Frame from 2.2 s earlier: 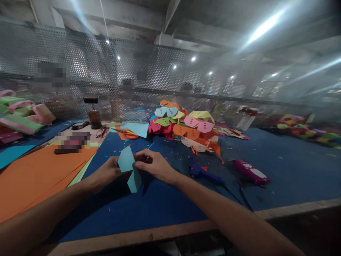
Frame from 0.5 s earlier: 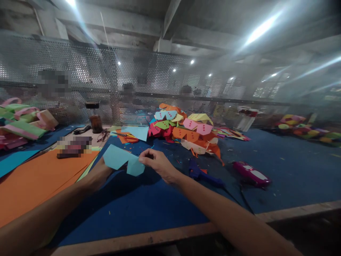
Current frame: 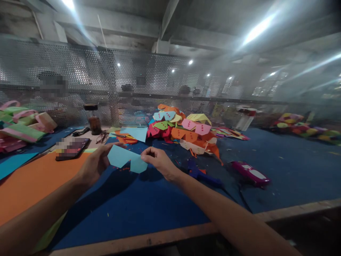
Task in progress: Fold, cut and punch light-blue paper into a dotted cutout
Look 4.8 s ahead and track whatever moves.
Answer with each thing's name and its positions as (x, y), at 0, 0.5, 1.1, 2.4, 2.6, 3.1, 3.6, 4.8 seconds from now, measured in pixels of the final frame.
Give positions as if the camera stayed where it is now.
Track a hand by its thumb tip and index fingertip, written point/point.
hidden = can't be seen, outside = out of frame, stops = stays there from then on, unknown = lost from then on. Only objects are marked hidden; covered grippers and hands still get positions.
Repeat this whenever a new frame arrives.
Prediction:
light-blue paper glasses cutout: (128, 158) (130, 160) (130, 159) (128, 158) (127, 157) (127, 155) (114, 150) (113, 154)
blue hot glue gun: (196, 171) (196, 171) (196, 171) (198, 175) (196, 174) (186, 156) (146, 147) (137, 161)
left hand: (115, 144)/(123, 145) (125, 153)/(124, 156) (123, 152)/(122, 157) (123, 154)/(121, 156) (122, 153)/(120, 156) (123, 151)/(120, 154) (109, 146)/(106, 150) (108, 150)/(106, 154)
right hand: (141, 156)/(142, 158) (142, 154)/(144, 156) (144, 150)/(148, 156) (207, 182)/(204, 173) (206, 180)/(200, 168) (179, 163)/(179, 158) (140, 155)/(140, 154) (136, 169)/(144, 172)

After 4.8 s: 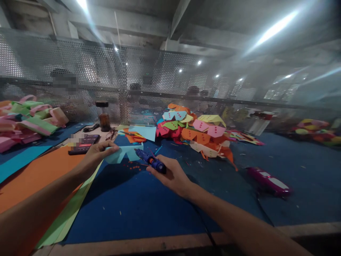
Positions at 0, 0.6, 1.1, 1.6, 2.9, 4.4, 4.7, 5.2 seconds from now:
light-blue paper glasses cutout: (125, 152) (126, 153) (126, 153) (126, 153) (126, 152) (120, 147) stops
blue hot glue gun: (151, 161) (151, 162) (151, 162) (151, 162) (152, 162) (146, 165) stops
left hand: (121, 148)/(117, 151) (121, 149)/(117, 152) (122, 149)/(117, 153) (122, 149)/(117, 152) (122, 149)/(117, 153) (116, 144)/(113, 146) stops
right hand: (149, 169)/(157, 172) (148, 170)/(155, 171) (148, 171)/(156, 171) (147, 170)/(157, 172) (150, 169)/(160, 172) (144, 177)/(150, 178) stops

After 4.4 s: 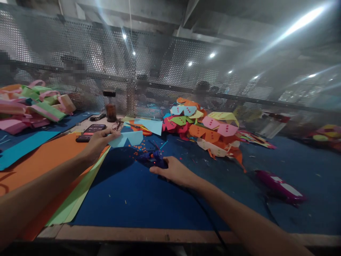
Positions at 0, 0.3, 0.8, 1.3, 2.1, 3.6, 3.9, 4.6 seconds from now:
light-blue paper glasses cutout: (127, 138) (127, 138) (127, 138) (127, 138) (130, 143) stops
blue hot glue gun: (153, 159) (153, 159) (152, 159) (155, 158) (163, 151) (159, 154) stops
left hand: (123, 135)/(120, 137) (123, 134)/(120, 137) (123, 134)/(119, 137) (123, 134)/(120, 137) (127, 138)/(123, 142) (128, 140)/(125, 142) (128, 141)/(123, 142) (127, 137)/(123, 141)
right hand: (149, 170)/(156, 172) (150, 169)/(156, 172) (149, 169)/(155, 172) (150, 169)/(157, 171) (156, 159)/(158, 161) (155, 161)/(163, 167) stops

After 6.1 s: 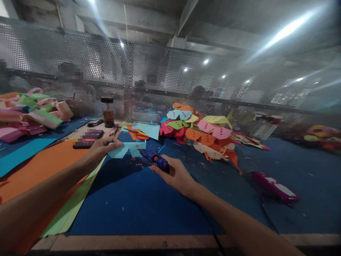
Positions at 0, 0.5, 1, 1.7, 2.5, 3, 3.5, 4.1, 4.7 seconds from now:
light-blue paper glasses cutout: (128, 148) (128, 148) (128, 148) (126, 146) (123, 141) (123, 142) (123, 142) (123, 141) (126, 145)
left hand: (125, 145)/(120, 147) (125, 144)/(120, 147) (124, 145)/(120, 147) (123, 142)/(119, 145) (119, 138)/(115, 141) (119, 138)/(116, 141) (120, 139)/(116, 141) (120, 139)/(116, 142) (124, 141)/(118, 145)
right hand: (151, 167)/(161, 172) (151, 167)/(161, 172) (152, 167)/(162, 171) (152, 164)/(154, 166) (150, 173)/(154, 175) (150, 174)/(153, 176) (149, 173)/(154, 176) (149, 172)/(152, 175) (150, 167)/(154, 171)

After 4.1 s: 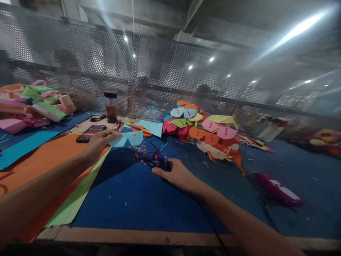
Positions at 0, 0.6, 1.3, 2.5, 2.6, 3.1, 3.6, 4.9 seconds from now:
right hand: (152, 169)/(155, 172) (154, 164)/(157, 168) (154, 164)/(158, 167) (155, 163)/(161, 168) (155, 163)/(161, 168) (154, 163)/(157, 166) stops

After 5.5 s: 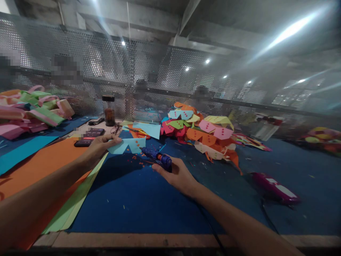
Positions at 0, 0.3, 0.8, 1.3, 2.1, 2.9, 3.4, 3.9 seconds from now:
light-blue paper glasses cutout: (128, 144) (127, 144) (123, 138) (124, 139) (124, 139) (126, 143) stops
blue hot glue gun: (158, 157) (160, 156) (157, 160) (155, 162) (156, 159) (158, 159) (155, 165) (154, 164)
left hand: (125, 140)/(120, 143) (125, 141)/(120, 143) (119, 135)/(115, 138) (121, 136)/(116, 140) (121, 138)/(116, 140) (125, 140)/(119, 143) stops
right hand: (152, 165)/(154, 167) (153, 163)/(153, 165) (152, 169)/(155, 171) (153, 171)/(157, 174) (152, 170)/(153, 171) (154, 168)/(162, 171) (161, 172)/(158, 168) (162, 172)/(157, 168)

